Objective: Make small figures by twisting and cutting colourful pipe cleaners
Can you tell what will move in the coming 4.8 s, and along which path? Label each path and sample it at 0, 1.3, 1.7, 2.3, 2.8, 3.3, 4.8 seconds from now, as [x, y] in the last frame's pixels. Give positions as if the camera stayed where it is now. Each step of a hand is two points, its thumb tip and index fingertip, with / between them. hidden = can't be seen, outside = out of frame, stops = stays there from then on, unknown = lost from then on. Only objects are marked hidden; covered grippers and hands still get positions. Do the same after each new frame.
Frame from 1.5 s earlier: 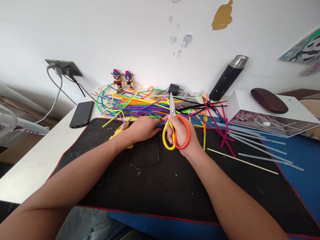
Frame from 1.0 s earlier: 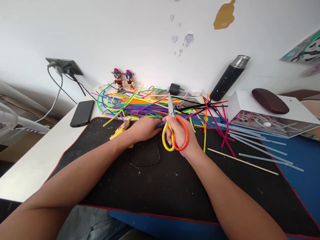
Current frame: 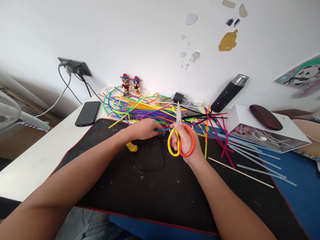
scissors with orange and yellow handles: [180, 130] [181, 129] [162, 153] [156, 160] [166, 144] [180, 132] [175, 138]
blue pipe cleaner: [161, 130] [153, 76] [142, 71] [159, 93] [141, 87] [142, 88] [140, 84]
left hand: [163, 133]/[162, 136] [143, 83]/[146, 97] [144, 83]/[144, 90] [162, 100]/[154, 106] [148, 90]/[141, 95] [149, 88]/[142, 94] [152, 90]/[145, 96]
right hand: [174, 123]/[172, 128] [174, 122]/[172, 129] [151, 149]/[158, 150] [155, 163]/[157, 159] [158, 139]/[157, 141] [193, 119]/[167, 127] [168, 128]/[161, 135]

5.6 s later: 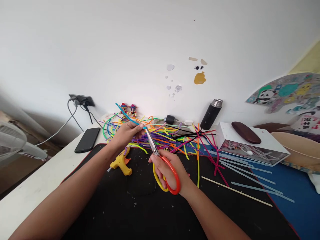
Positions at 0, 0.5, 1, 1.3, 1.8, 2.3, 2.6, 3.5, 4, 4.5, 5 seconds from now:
scissors with orange and yellow handles: [159, 161] [155, 166] [162, 158] [157, 167] [151, 174] [150, 176] [150, 175] [163, 159] [156, 170] [162, 159] [163, 158]
blue pipe cleaner: [131, 120] [134, 127] [139, 128] [134, 125] [141, 139] [140, 139] [142, 140] [138, 124] [138, 131] [137, 122] [138, 125]
left hand: [146, 126]/[142, 134] [148, 136]/[144, 138] [149, 130]/[144, 138] [141, 133]/[139, 136] [146, 143]/[146, 143] [145, 144]/[131, 147] [147, 144]/[140, 146] [142, 128]/[140, 130] [142, 139]/[138, 139] [146, 128]/[142, 129] [146, 129]/[144, 131]
right hand: [151, 155]/[150, 163] [146, 159]/[148, 168] [158, 150]/[151, 158] [148, 162]/[147, 173] [141, 172]/[147, 180] [139, 176]/[148, 183] [139, 175]/[149, 182] [158, 152]/[150, 163] [146, 166]/[144, 176] [154, 153]/[149, 161] [159, 150]/[150, 159]

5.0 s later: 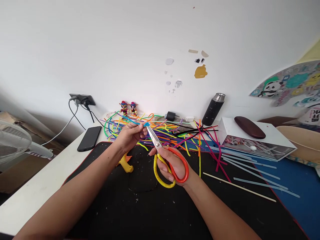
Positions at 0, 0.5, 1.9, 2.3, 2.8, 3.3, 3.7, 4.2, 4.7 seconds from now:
scissors with orange and yellow handles: [163, 155] [156, 167] [160, 157] [159, 158] [158, 161] [166, 150] [170, 147] stops
blue pipe cleaner: [138, 123] [136, 132] [142, 126] [144, 129] [145, 128] [146, 128] [160, 144] stops
left hand: [145, 127]/[144, 129] [140, 140]/[138, 140] [141, 127]/[141, 123] [144, 132]/[142, 130] [143, 131]/[140, 135] [147, 129]/[142, 132] [164, 145]/[157, 148] [161, 146]/[163, 143] [160, 146]/[161, 146]
right hand: [159, 148]/[150, 156] [144, 164]/[145, 171] [149, 153]/[150, 158] [148, 154]/[149, 159] [144, 162]/[146, 161] [157, 145]/[156, 148] [161, 143]/[161, 144] [162, 144]/[165, 149] [162, 143]/[163, 149]

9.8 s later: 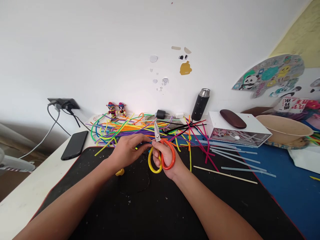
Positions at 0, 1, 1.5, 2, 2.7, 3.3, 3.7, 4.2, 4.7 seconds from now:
right hand: [152, 141]/[153, 144] [151, 142]/[156, 150] [152, 143]/[157, 150] [151, 141]/[156, 149] [151, 141]/[156, 150] [151, 142]/[156, 151] [151, 141]/[157, 151] [151, 142]/[156, 151] [150, 142]/[154, 150]

